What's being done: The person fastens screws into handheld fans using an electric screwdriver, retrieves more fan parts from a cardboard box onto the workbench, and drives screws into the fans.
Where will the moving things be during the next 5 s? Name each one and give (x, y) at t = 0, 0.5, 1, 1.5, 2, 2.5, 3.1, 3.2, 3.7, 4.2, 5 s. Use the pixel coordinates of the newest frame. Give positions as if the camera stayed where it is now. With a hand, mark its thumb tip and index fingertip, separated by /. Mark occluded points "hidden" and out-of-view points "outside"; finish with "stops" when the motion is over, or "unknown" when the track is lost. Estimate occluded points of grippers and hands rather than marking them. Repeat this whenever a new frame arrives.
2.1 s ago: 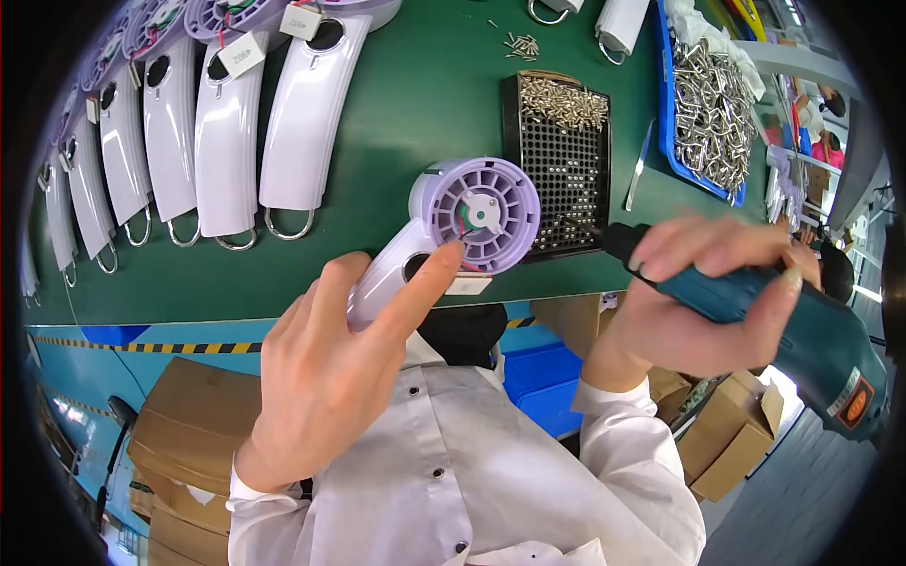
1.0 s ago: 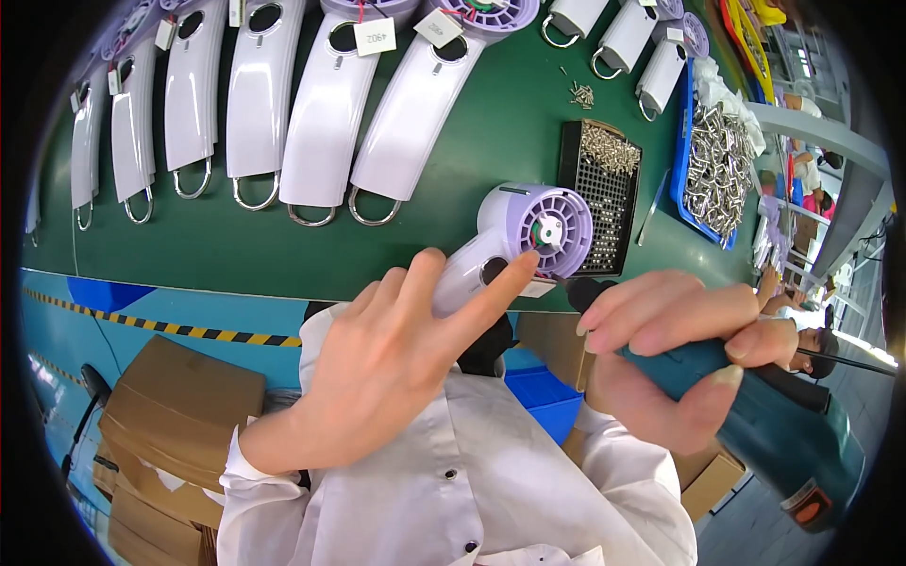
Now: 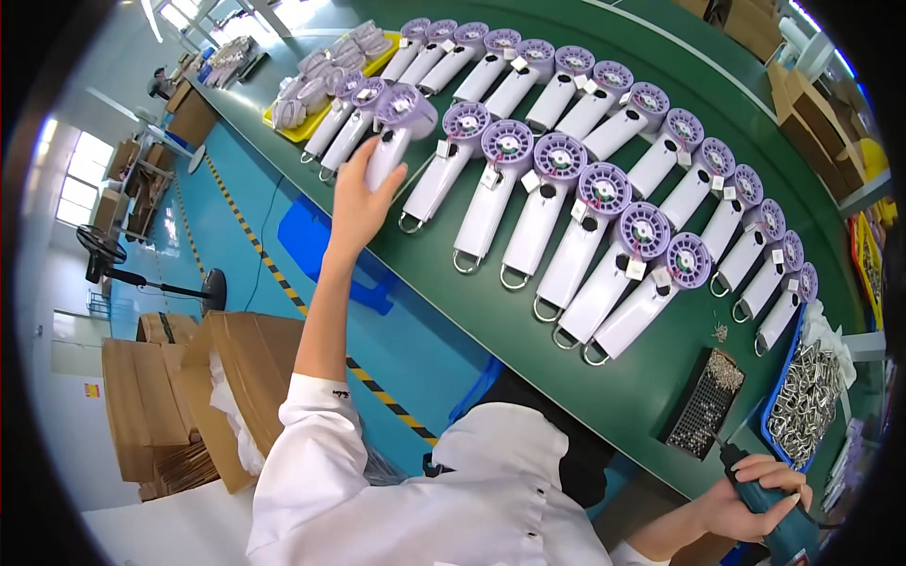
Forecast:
teal electric screwdriver: (772, 507) (769, 496) (787, 486) (793, 465) (786, 470) (737, 517) (726, 544) (724, 533) (725, 517) (755, 542) (758, 480)
lilac handheld fan: (392, 139) (410, 147) stops
lilac handheld fan: (350, 130) (350, 130) (332, 99) (364, 188) (667, 348) (686, 368) (679, 376) (678, 374) (680, 372) (640, 378) (341, 132)
left hand: (403, 169)/(377, 140) (383, 134)/(383, 125) (336, 112)/(336, 120) (357, 186)/(411, 151) (654, 377)/(658, 346) (672, 358)/(683, 369) (693, 404)/(678, 370) (691, 392)/(681, 362) (688, 383)/(680, 351) (619, 401)/(647, 363) (351, 154)/(329, 131)
right hand: (791, 503)/(799, 476) (790, 483)/(792, 462) (799, 454)/(803, 445) (798, 431)/(792, 426) (794, 440)/(786, 434) (755, 565)/(785, 508) outside/(776, 545) outside/(777, 526) (744, 563)/(774, 507) unknown

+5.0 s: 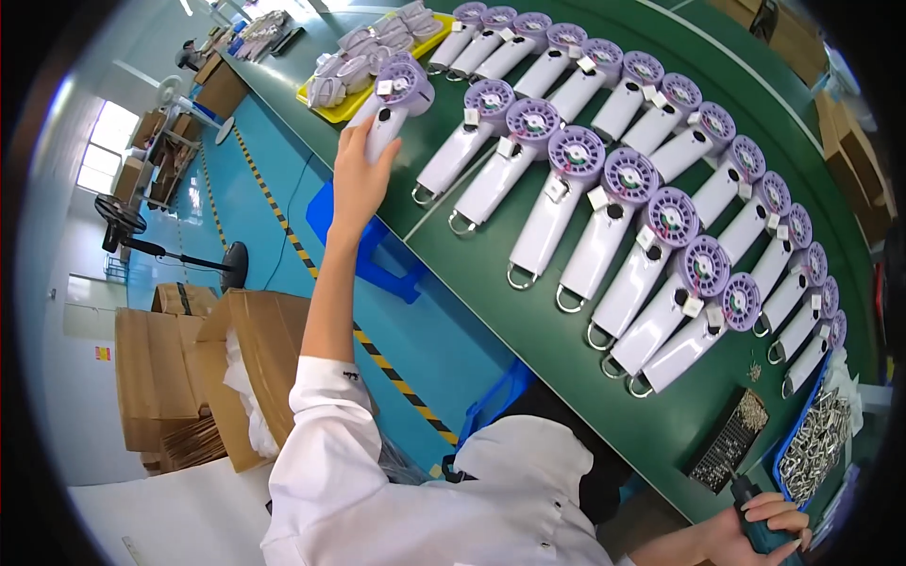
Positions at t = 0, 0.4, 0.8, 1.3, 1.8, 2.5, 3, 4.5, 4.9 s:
teal electric screwdriver: (764, 526) (764, 517) (762, 523) (755, 536) (757, 529) (759, 523) (770, 515) outside (750, 565)
lilac handheld fan: (386, 117) (409, 112) (402, 106) (397, 113) stops
lilac handheld fan: (501, 166) (501, 166) (501, 166) (508, 159) (504, 159) (492, 168) (481, 156) stops
lilac handheld fan: (553, 205) (553, 205) (553, 205) (553, 205) (553, 205) (553, 205) (553, 205) (505, 148) (476, 150)
lilac handheld fan: (604, 226) (604, 226) (604, 226) (604, 226) (604, 226) (604, 226) (604, 226) (574, 178) (546, 168)
left hand: (397, 142)/(373, 116) (414, 134)/(397, 108) (404, 121)/(386, 96) (517, 190)/(480, 155) (501, 187)/(474, 157) (486, 199)/(464, 169) (474, 191)/(452, 161) (526, 216)/(552, 201) (517, 210)/(540, 191)
right hand: (796, 545)/(805, 529) (790, 531)/(797, 505) (782, 525)/(794, 493) (771, 544)/(788, 514) (778, 528)/(786, 503) (781, 521)/(788, 497) (791, 512)/(795, 484) unknown

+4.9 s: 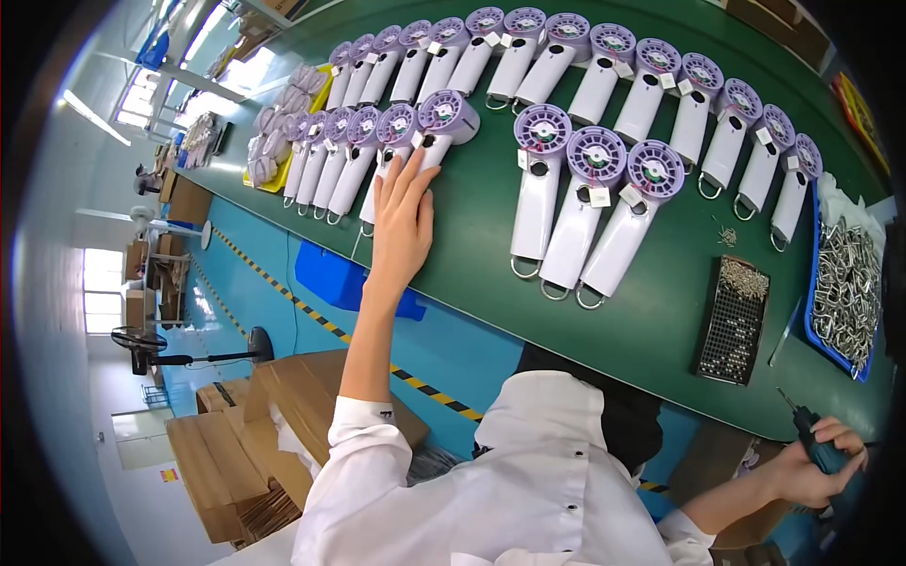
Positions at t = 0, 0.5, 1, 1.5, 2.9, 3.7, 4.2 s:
teal electric screwdriver: (825, 453) (826, 464) (828, 460) (830, 448) (824, 499) (799, 320) (794, 336)
lilac handheld fan: (428, 149) (424, 167) stops
lilac handheld fan: (537, 188) (537, 188) (524, 182) (476, 160) (478, 164) (478, 164) (484, 171)
lilac handheld fan: (580, 209) (580, 209) (566, 198) (508, 179) (507, 187) (507, 187) (520, 182)
lilac handheld fan: (630, 222) (630, 222) (616, 213) (560, 190) (593, 211) (579, 201) (572, 196)
left hand: (426, 193)/(436, 170) (472, 212)/(466, 185) (614, 249)/(643, 209) (560, 223)/(584, 186) (719, 347)/(723, 347) (649, 173)/(634, 143) (539, 141)/(532, 113)
right hand: (853, 454)/(842, 446) (847, 465)/(837, 452) (847, 457)/(844, 440) (852, 439)/(846, 424) unknown

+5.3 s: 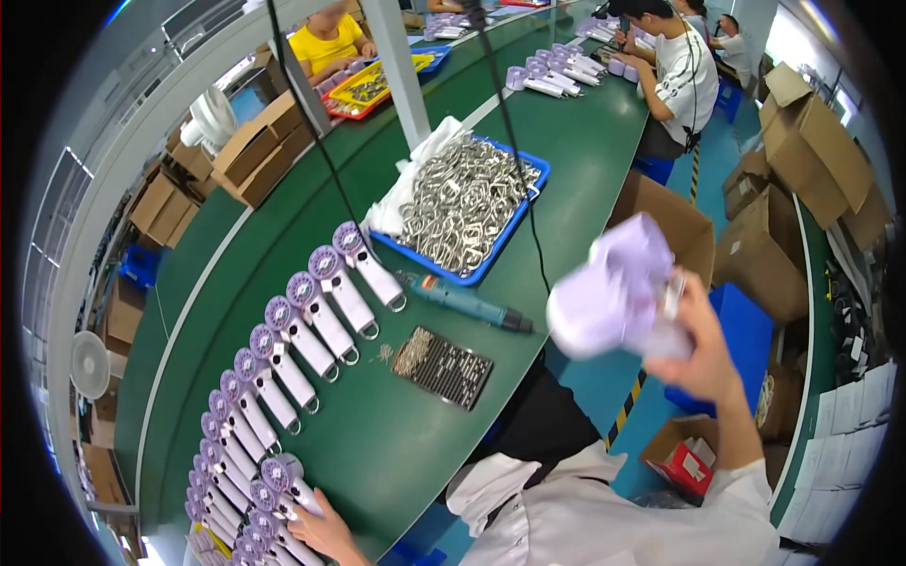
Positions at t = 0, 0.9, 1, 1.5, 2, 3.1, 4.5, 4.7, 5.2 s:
lilac handheld fan: hidden hidden hidden (315, 521) (336, 484) (536, 127) hidden hidden hidden
lilac handheld fan: (294, 488) (288, 510) (293, 501) (334, 498) (355, 445) (549, 116) hidden hidden hidden
lilac handheld fan: (644, 276) (520, 95) (523, 95) hidden hidden hidden hidden hidden hidden
lilac handheld fan: (623, 323) (503, 106) (515, 106) hidden hidden hidden hidden hidden hidden
left hand: (316, 493)/(295, 508) (311, 520)/(288, 509) (313, 510)/(290, 503) (357, 495)/(323, 508) (310, 521)/(298, 526) (313, 529)/(290, 535) (306, 532)/(280, 538) (262, 528)/(251, 532) (605, 408)/(613, 400)
right hand: (644, 363)/(649, 311) (515, 116)/(520, 102) (526, 118)/(531, 104) (601, 104)/(598, 96) (374, 500)/(351, 458) (542, 145)/(547, 127) (597, 290)/(594, 279) (632, 344)/(635, 334) (649, 368)/(658, 357)

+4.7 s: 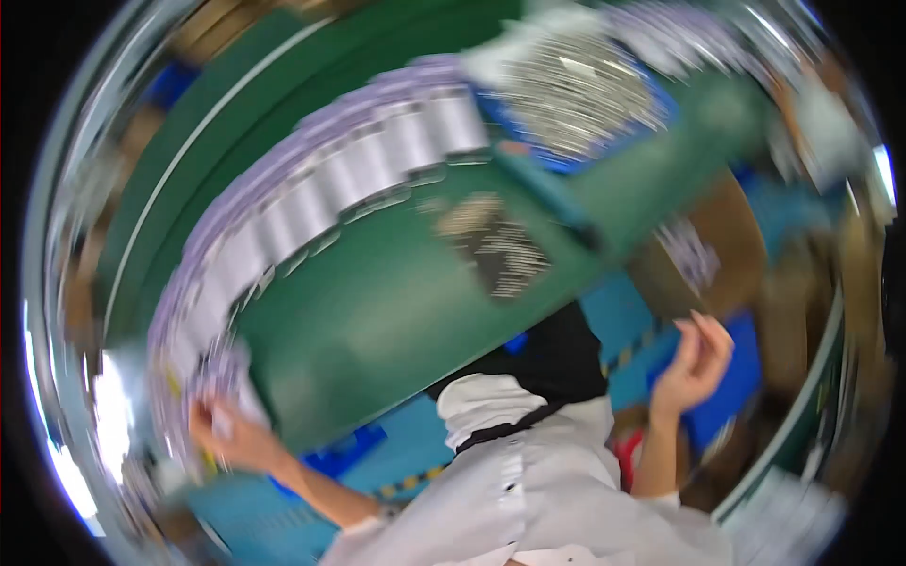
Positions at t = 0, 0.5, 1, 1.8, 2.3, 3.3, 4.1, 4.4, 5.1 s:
lilac handheld fan: hidden hidden (651, 259) (669, 227) (662, 233) (659, 248) (660, 255) (649, 304) (672, 284)
lilac handheld fan: hidden hidden hidden hidden (661, 283) (646, 275) (685, 250) (723, 226) (725, 215)
lilac handheld fan: hidden hidden hidden hidden hidden (659, 271) (705, 249) (741, 230) (742, 222)
lilac handheld fan: hidden hidden hidden hidden hidden hidden (688, 282) (715, 276) (713, 258)
left hand: (219, 392)/(205, 395) (624, 371)/(634, 368) (648, 313)/(650, 311) (679, 242)/(668, 236) (667, 225)/(659, 230) (666, 248)/(663, 251) (670, 262)/(663, 256) (661, 311)/(656, 306) (686, 292)/(679, 286)
right hand: (690, 329)/(700, 323) (668, 352)/(680, 347) (652, 257)/(652, 250) (668, 239)/(675, 232) (661, 285)/(664, 279) (647, 290)/(654, 285) (686, 265)/(691, 257) (720, 246)/(724, 234) (720, 232)/(725, 224)

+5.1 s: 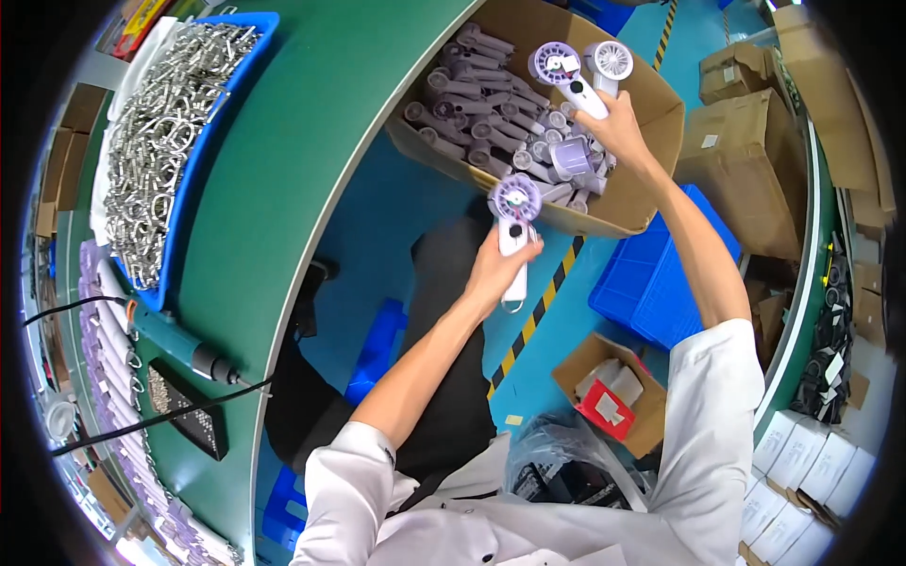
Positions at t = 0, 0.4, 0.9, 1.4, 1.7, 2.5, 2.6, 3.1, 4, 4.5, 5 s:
lilac handheld fan: (514, 238) (520, 175) (543, 177) (531, 184) (468, 337) outside outside (243, 549) (195, 535) (185, 514) (185, 514)
lilac handheld fan: (575, 85) (603, 57) (584, 82) (616, 66) (707, 106) (183, 475) (184, 470) (184, 497) stops
lilac handheld fan: (609, 82) (635, 63) (614, 81) (651, 75) (742, 65) (166, 457) (166, 450) (164, 480) (164, 480) (164, 480) (176, 466)
lilac handheld fan: (583, 156) (593, 137) (585, 166) (582, 191) (554, 349) outside outside (250, 556) (201, 537) (192, 523) (191, 529)
left hand: (540, 242)/(531, 232) (536, 154)/(538, 167) (569, 163)/(563, 167) (578, 188)/(556, 176) (539, 368)/(514, 276) outside/(292, 556) outside/(292, 555) outside/(282, 551) (209, 532)/(201, 532) (203, 520)/(191, 525) (198, 483)/(175, 487)
right hand: (576, 114)/(585, 97) (594, 92)/(603, 77) (574, 115)/(583, 102) (592, 102)/(603, 97) (680, 132)/(663, 106) (203, 489)/(185, 457) (205, 483)/(186, 453) (209, 519)/(168, 514) (223, 540)/(243, 539) (239, 539)/(228, 518) (200, 469)/(185, 439)

